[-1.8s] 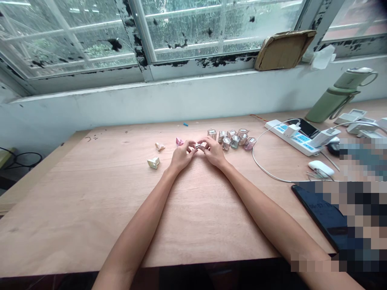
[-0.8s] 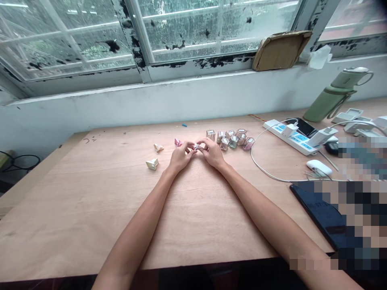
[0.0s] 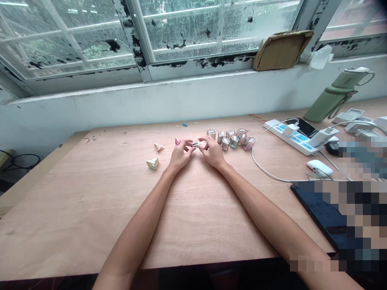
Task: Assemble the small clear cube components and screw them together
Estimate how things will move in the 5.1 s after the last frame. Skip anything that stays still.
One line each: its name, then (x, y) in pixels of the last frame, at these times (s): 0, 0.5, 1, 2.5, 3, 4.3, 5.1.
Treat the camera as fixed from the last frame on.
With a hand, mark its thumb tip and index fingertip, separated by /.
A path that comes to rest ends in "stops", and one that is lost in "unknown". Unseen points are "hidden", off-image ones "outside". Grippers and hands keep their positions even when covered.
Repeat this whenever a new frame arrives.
right hand: (198, 146)/(197, 140) (197, 146)/(196, 145) (197, 146)/(196, 146) (197, 147)/(198, 139) (200, 148)/(196, 147) (199, 149)/(198, 150) (201, 144)/(197, 144)

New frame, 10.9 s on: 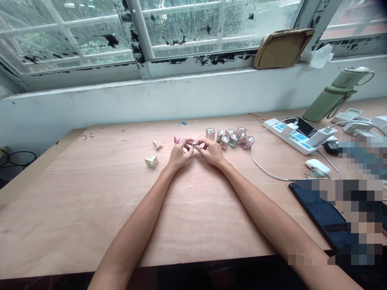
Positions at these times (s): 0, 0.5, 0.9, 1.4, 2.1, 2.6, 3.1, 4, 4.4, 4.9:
right hand: (196, 147)/(195, 144) (196, 147)/(194, 144) (195, 147)/(193, 144) (195, 147)/(194, 144) (195, 148)/(194, 144) (195, 148)/(194, 145) (195, 148)/(194, 146) (197, 148)/(195, 144) (197, 147)/(196, 145) (208, 145)/(205, 145)

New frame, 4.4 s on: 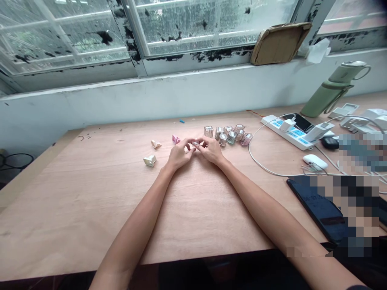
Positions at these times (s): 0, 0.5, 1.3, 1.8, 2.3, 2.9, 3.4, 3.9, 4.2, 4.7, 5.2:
small clear cube component: (195, 144) (191, 146) (190, 142) (194, 144) (194, 146) (195, 147) (195, 146) (195, 146) (196, 147) (199, 151) (200, 151)
left hand: (194, 148)/(195, 141) (192, 150)/(191, 143) (193, 146)/(190, 141) (195, 148)/(194, 141) (196, 149)/(194, 143) (197, 150)/(195, 144) (197, 151)/(195, 144) (197, 151)/(195, 145) (198, 152)/(196, 146) (202, 156)/(200, 148) (202, 156)/(200, 148)
right hand: (195, 145)/(194, 143) (206, 143)/(204, 143) (207, 154)/(204, 153) (207, 155)/(205, 155) (205, 156)/(203, 157) (205, 156)/(204, 157) (207, 156)/(205, 157) (207, 151)/(205, 153) (203, 153)/(200, 154) stops

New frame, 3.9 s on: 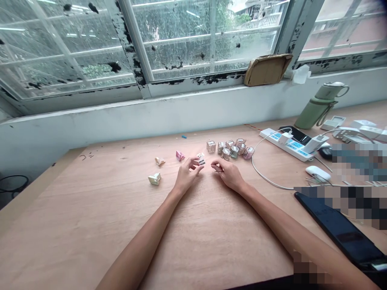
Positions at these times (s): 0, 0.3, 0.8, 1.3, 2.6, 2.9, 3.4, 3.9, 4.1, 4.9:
small clear cube component: (201, 162) (202, 163) (206, 166) (206, 166) (207, 167) (209, 169) (209, 170) (208, 171) (209, 171) (212, 175)
left hand: (203, 166)/(201, 160) (204, 168)/(202, 161) (208, 172)/(206, 163) (209, 172)/(206, 163) (209, 172)/(206, 164) (209, 173)/(208, 165) (210, 174)/(210, 168) (209, 174)/(208, 167) (209, 174)/(209, 170) (213, 179)/(213, 174)
right hand: (213, 166)/(211, 168) (210, 169)/(207, 169) (210, 169)/(208, 170) (210, 169)/(208, 170) (209, 169)/(208, 161) (225, 155)/(220, 158) (222, 158)/(220, 148) (218, 160)/(213, 152) (218, 160)/(217, 149) (229, 155)/(233, 163)

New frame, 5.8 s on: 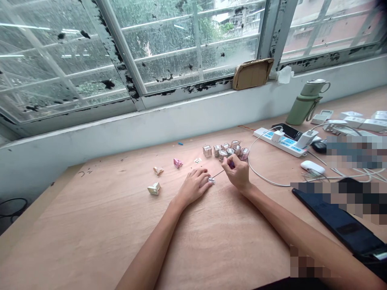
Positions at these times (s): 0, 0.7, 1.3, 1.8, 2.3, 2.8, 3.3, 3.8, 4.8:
small red-handled screwdriver: (224, 170) (213, 170) (206, 164) (207, 165) stops
left hand: (212, 183)/(212, 178) (211, 182)/(211, 179) (206, 178)/(207, 178) (206, 177)/(207, 175) (209, 178)/(210, 176) stops
right hand: (225, 160)/(229, 167) (208, 161)/(214, 165) (204, 155)/(204, 159) (206, 155)/(207, 157) (199, 155)/(206, 160) (209, 160)/(213, 161) (208, 161)/(213, 161) (204, 157)/(211, 161) (205, 159)/(206, 157)

